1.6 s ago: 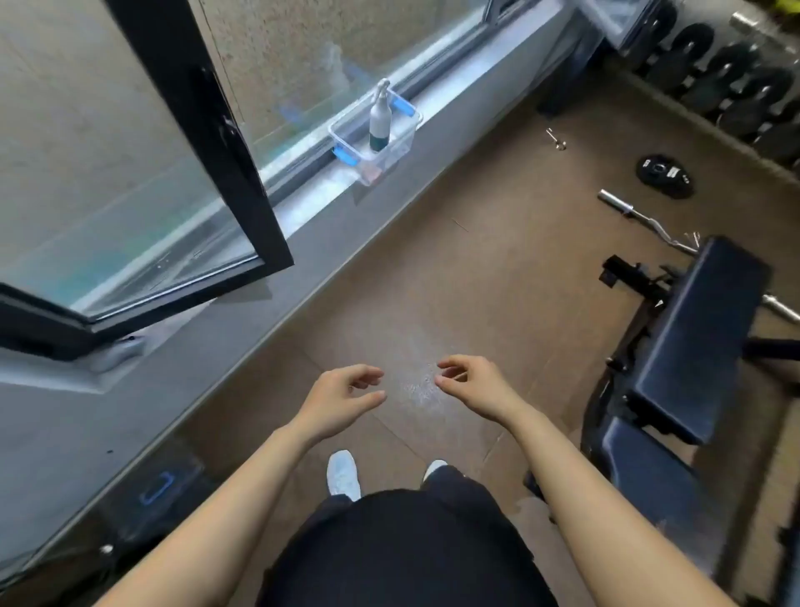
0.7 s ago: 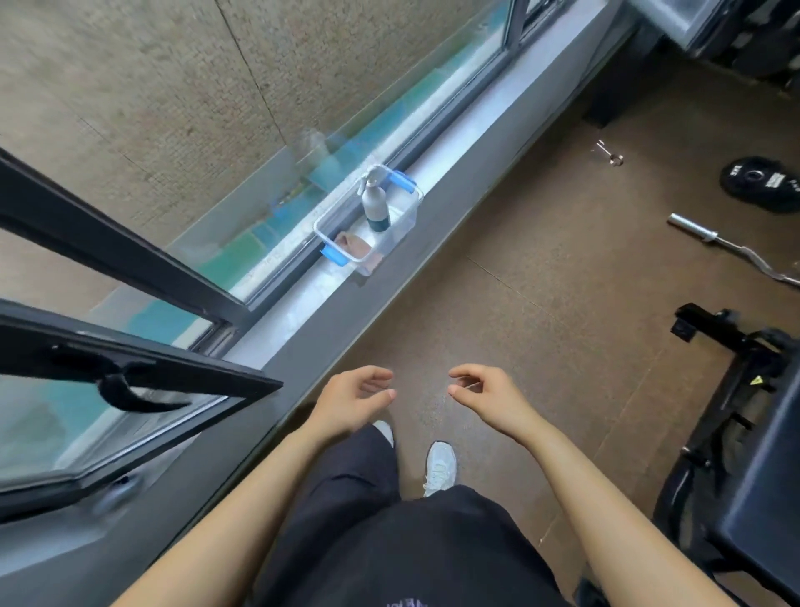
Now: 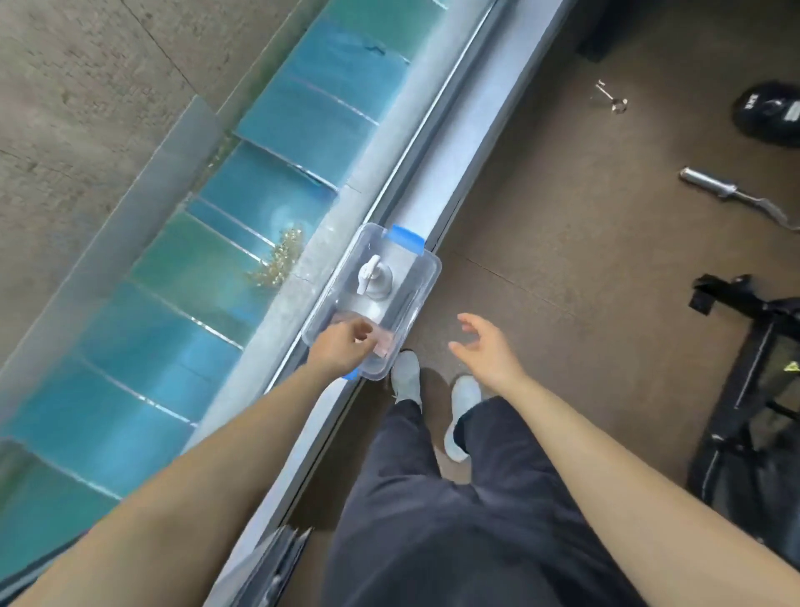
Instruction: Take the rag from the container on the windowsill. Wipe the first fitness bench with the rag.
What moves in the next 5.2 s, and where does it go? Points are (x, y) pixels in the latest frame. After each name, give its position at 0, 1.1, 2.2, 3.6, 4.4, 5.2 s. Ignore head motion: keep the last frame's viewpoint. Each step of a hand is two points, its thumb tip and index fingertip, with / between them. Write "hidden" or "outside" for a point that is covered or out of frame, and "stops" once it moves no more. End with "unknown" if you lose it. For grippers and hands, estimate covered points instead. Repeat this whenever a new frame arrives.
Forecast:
pink and white striped rag: (372, 337) (389, 319) outside outside outside outside
left hand: (374, 339)/(370, 332) (382, 334)/(373, 331) outside outside outside outside
right hand: (449, 345)/(458, 319) (426, 314)/(439, 279) outside outside outside outside

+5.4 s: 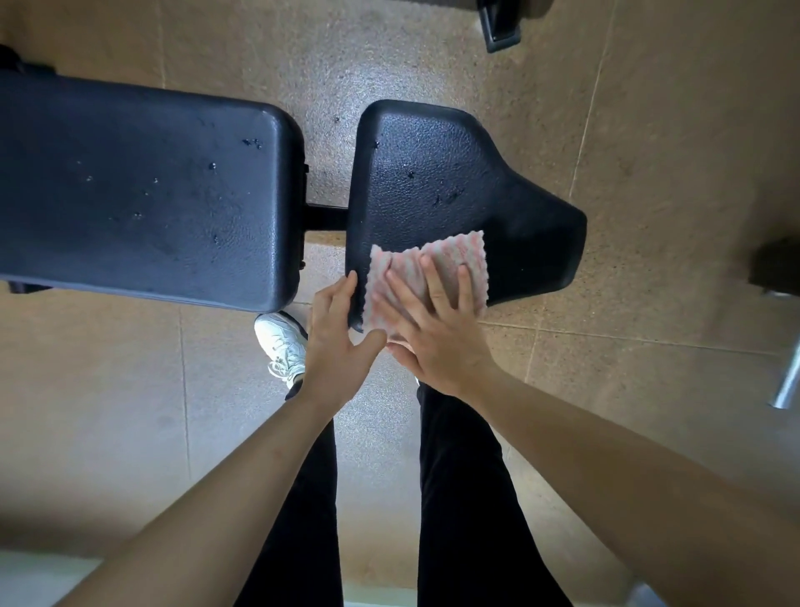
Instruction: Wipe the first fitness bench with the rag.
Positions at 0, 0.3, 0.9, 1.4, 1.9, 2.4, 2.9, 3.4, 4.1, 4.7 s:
pink and white striped rag: (425, 283) (439, 237) (400, 200) (380, 268) (368, 283) (344, 257) (353, 171) (412, 98) (528, 167) (537, 188)
left hand: (385, 329)/(356, 272) (377, 326)/(356, 272) (354, 323)/(339, 282) (365, 319)/(350, 278) (360, 301)/(349, 296) (363, 291)/(358, 265) (385, 228)/(355, 174) (420, 177)/(416, 99) (508, 256)/(544, 190) (433, 298)/(440, 232)
right hand: (390, 341)/(384, 284) (404, 270)/(407, 213) (360, 246)/(357, 184) (425, 285)/(417, 235) (463, 289)/(471, 230) (458, 295)/(471, 230) (445, 308)/(469, 232) (442, 308)/(468, 233) (561, 245)/(573, 220) (545, 210)/(545, 181)

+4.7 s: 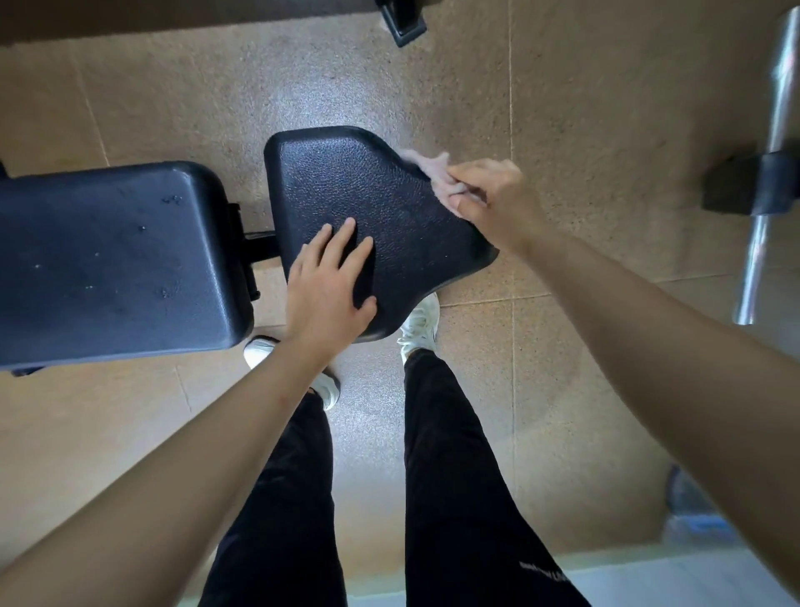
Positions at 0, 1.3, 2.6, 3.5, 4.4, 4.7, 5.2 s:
pink and white striped rag: (441, 179) (308, 335) (154, 284) (42, 254) (136, 230) (141, 306) (36, 237)
left hand: (372, 301)/(363, 240) (202, 390)/(174, 338) (130, 298)/(112, 269) (65, 355)/(71, 349) (134, 367)/(84, 332) (105, 384)/(73, 352) (68, 386)/(7, 351)
right hand: (453, 198)/(448, 170) (303, 327)/(307, 337) (181, 260)/(180, 259) (145, 280)/(125, 272) (132, 276)/(108, 218) (153, 366)/(109, 337) (19, 261)/outside

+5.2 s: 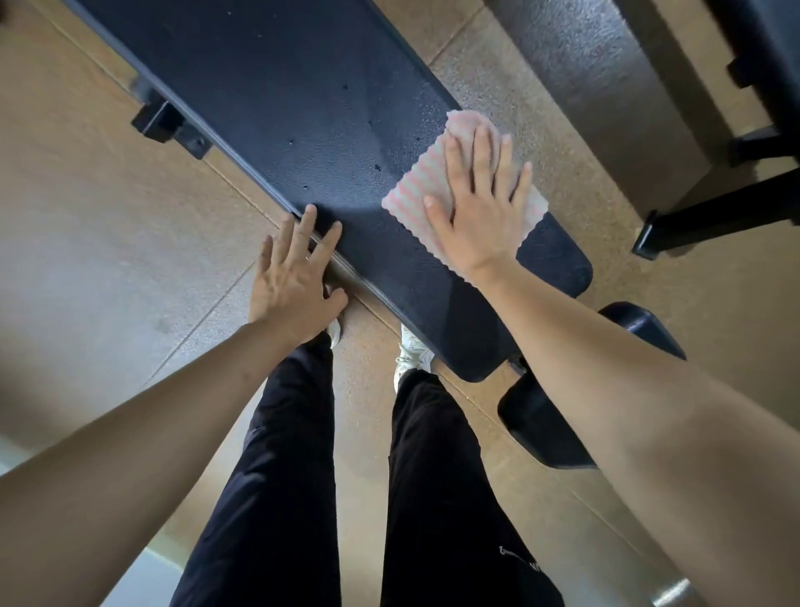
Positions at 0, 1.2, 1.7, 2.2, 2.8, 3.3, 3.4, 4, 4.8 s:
pink and white striped rag: (464, 195) (324, 160) (325, 43) (267, 76) outside outside outside outside outside
left hand: (339, 290)/(332, 222) (195, 130)/(198, 101) (203, 122)/(159, 49) (171, 97)/(148, 45) outside outside outside outside outside
right hand: (433, 194)/(459, 143) (276, 207)/(275, 146) (299, 47)/outside (205, 121)/(202, 62) outside (100, 35)/outside (105, 26)/outside outside outside

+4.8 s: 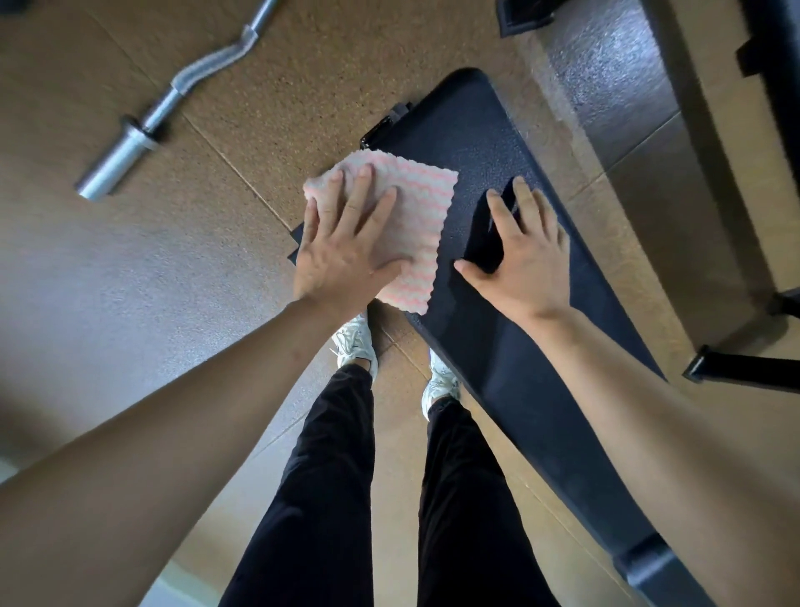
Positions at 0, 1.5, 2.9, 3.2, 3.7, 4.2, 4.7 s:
pink and white striped rag: (389, 225) (514, 99) (646, 320) (668, 362) (718, 443) (735, 489) (705, 500)
left hand: (403, 263)/(385, 190) (511, 158)/(522, 104) (612, 379)/(641, 325) (628, 414)/(665, 363) (678, 480)/(703, 429) (672, 508)/(728, 479) (641, 529)/(676, 521)
right hand: (461, 262)/(497, 194) (484, 292)/(516, 237) (603, 455)/(652, 450) (589, 467)/(646, 454) (576, 497)/(621, 477) (596, 522)/(622, 512) (675, 560)/(691, 552)

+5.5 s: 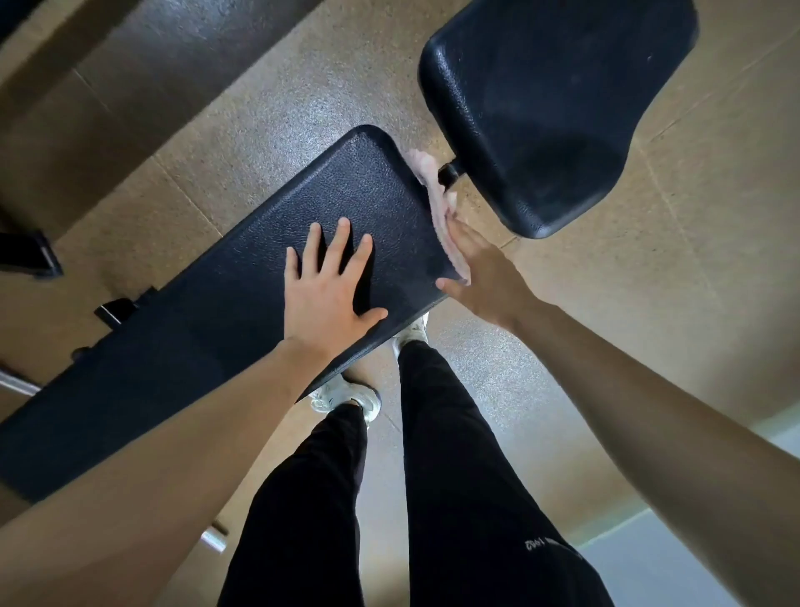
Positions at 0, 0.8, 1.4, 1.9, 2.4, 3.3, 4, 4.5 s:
pink and white striped rag: (440, 210) (422, 316) (311, 383) (274, 400) (221, 446) (243, 465) (204, 481) (142, 523)
left hand: (383, 308)/(361, 234) (305, 384)/(295, 338) (216, 450)/(197, 411) (219, 456)/(196, 423) (213, 505)/(207, 487) (233, 473)/(250, 463) (177, 492)/(201, 472) (109, 537)/(142, 508)
right hand: (436, 281)/(449, 213) (408, 336)/(419, 316) (326, 384)/(323, 389) (280, 405)/(276, 415) (227, 457)/(235, 456) (206, 449)/(174, 427) (210, 451)/(165, 427) (147, 487)/(99, 468)

